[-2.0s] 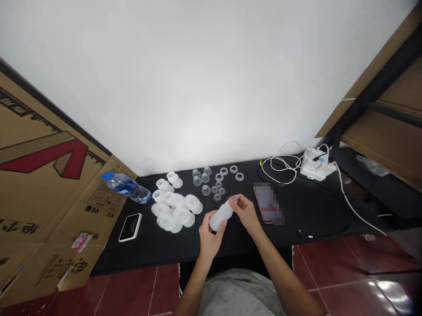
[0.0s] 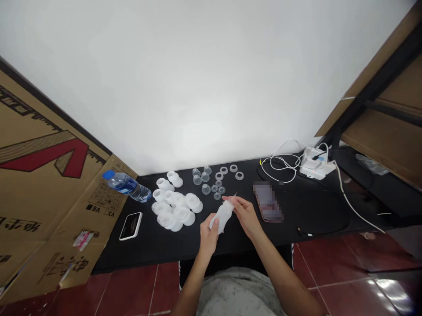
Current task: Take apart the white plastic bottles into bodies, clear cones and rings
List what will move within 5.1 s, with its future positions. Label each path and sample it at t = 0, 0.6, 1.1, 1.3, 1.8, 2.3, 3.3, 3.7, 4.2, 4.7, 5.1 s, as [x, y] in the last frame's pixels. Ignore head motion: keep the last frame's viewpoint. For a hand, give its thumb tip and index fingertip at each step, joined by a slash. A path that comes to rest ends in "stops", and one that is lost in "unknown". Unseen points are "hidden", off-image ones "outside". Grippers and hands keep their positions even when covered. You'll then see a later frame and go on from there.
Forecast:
white plastic bottle with nozzle: [223, 215] [224, 215] [223, 214] [222, 215] [222, 216] [222, 216] [225, 211] [221, 210] [214, 209] [217, 210] [219, 210]
clear dome cap: [206, 189] [206, 189] [206, 189] [206, 189] [206, 189] [206, 189] [206, 189] [206, 189] [205, 188] [219, 177] [217, 191]
left hand: [219, 217]/[223, 223] [219, 218]/[224, 222] [221, 218]/[222, 216] [222, 218]/[221, 214] [218, 217]/[224, 219] [220, 217]/[223, 217] [226, 217]/[223, 210] [219, 216]/[220, 212] [210, 214]/[216, 212] [213, 214]/[218, 212] [214, 214]/[219, 213]
right hand: [232, 199]/[226, 199] [235, 197]/[230, 197] [227, 206]/[225, 199] [227, 205]/[225, 198] [226, 210]/[224, 199] [229, 205]/[224, 200] [232, 199]/[228, 196] [225, 185]/[223, 187] [201, 188]/[203, 185] [221, 168]/[218, 170] [219, 185]/[215, 184]

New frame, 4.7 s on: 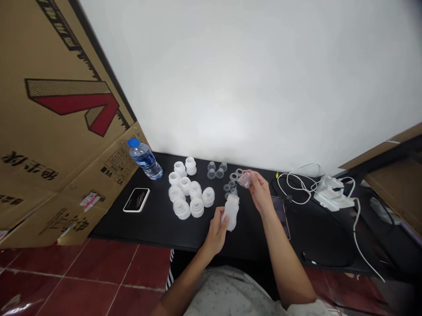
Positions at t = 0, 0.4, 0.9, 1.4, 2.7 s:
white plastic bottle with nozzle: [231, 212] [232, 213] [234, 215] [234, 216] [223, 184]
clear dome cap: [244, 180] [239, 194] [242, 198] [243, 201] [225, 175]
right hand: [251, 173]/[244, 173] [244, 189]/[238, 186] [231, 213]/[241, 190] [235, 208]/[243, 193] [221, 188]/[225, 172]

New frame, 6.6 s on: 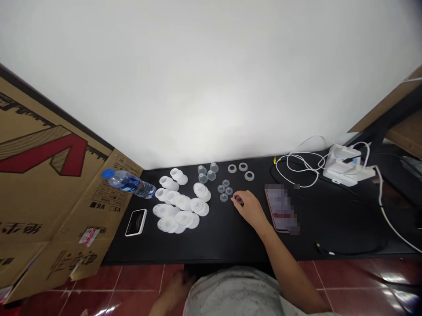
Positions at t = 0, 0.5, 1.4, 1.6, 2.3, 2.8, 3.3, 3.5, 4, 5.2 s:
translucent screw ring: [236, 198] [233, 204] [233, 210] [233, 209] [229, 204] [229, 202] [229, 201] [230, 202] stops
clear cone nozzle: [229, 190] [229, 190] [233, 190] [245, 191] [241, 194] [238, 202] [233, 200] stops
left hand: [208, 271]/[201, 283] [231, 207]/[234, 207] [234, 212]/[234, 213] [234, 210]/[233, 212] [228, 207]/[230, 207] [222, 200]/[227, 200] [229, 206]/[227, 197] [232, 209]/[229, 198] [231, 210]/[231, 200] [233, 211]/[234, 202]
right hand: [235, 198]/[232, 198] [239, 192]/[235, 192] [236, 190]/[237, 191] [245, 186]/[247, 187] [237, 193]/[238, 191] [235, 202]/[239, 201] [232, 200]/[237, 200] [231, 201]/[236, 198] [234, 203]/[231, 200] [236, 205]/[227, 201]

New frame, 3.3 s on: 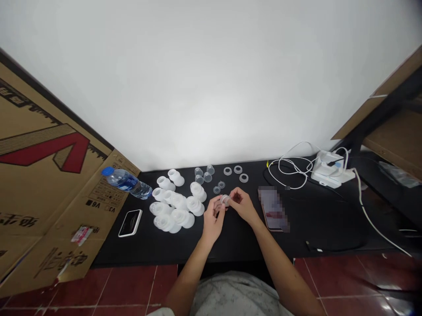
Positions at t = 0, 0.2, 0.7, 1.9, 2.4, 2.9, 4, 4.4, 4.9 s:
translucent screw ring: [224, 201] [225, 202] [225, 202] [227, 204] [225, 203] [235, 196] stops
clear cone nozzle: [228, 200] [227, 200] [226, 202] [227, 203] [226, 202] [235, 193] stops
white plastic bottle body: [176, 177] [176, 177] [176, 177] [176, 177] [176, 177] [176, 177] [178, 171] [211, 194] [224, 205]
left hand: [224, 205]/[222, 197] [226, 208]/[224, 198] [226, 209]/[226, 200] [227, 210]/[229, 202] [223, 208]/[223, 201] [229, 218]/[233, 208] [178, 175]/[177, 165] [210, 198]/[203, 181] [229, 209]/[220, 197]
right hand: [226, 200]/[232, 199] [226, 200]/[230, 198] [228, 203]/[225, 201] [230, 205]/[222, 202] [227, 206]/[220, 201] [236, 195]/[229, 190] [238, 193]/[233, 187] [240, 189]/[234, 186] [238, 187]/[231, 189]

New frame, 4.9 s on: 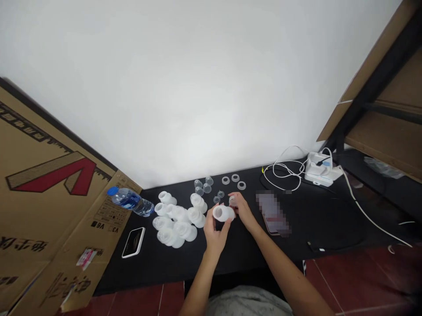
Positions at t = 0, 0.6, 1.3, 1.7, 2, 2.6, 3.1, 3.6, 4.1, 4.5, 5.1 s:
left hand: [229, 217]/[219, 205] [228, 215]/[224, 204] [228, 216]/[222, 206] [226, 215]/[223, 207] [225, 215]/[223, 207] [223, 215]/[222, 207] [223, 215]/[223, 207] stops
right hand: [235, 194]/[230, 196] [233, 196]/[232, 193] [229, 202]/[229, 199] [231, 199]/[230, 192] [230, 200]/[229, 192] [229, 202]/[230, 192] [231, 200]/[228, 192] [230, 201]/[226, 194] [229, 202]/[226, 195] [230, 205]/[229, 196] [231, 192]/[232, 198]

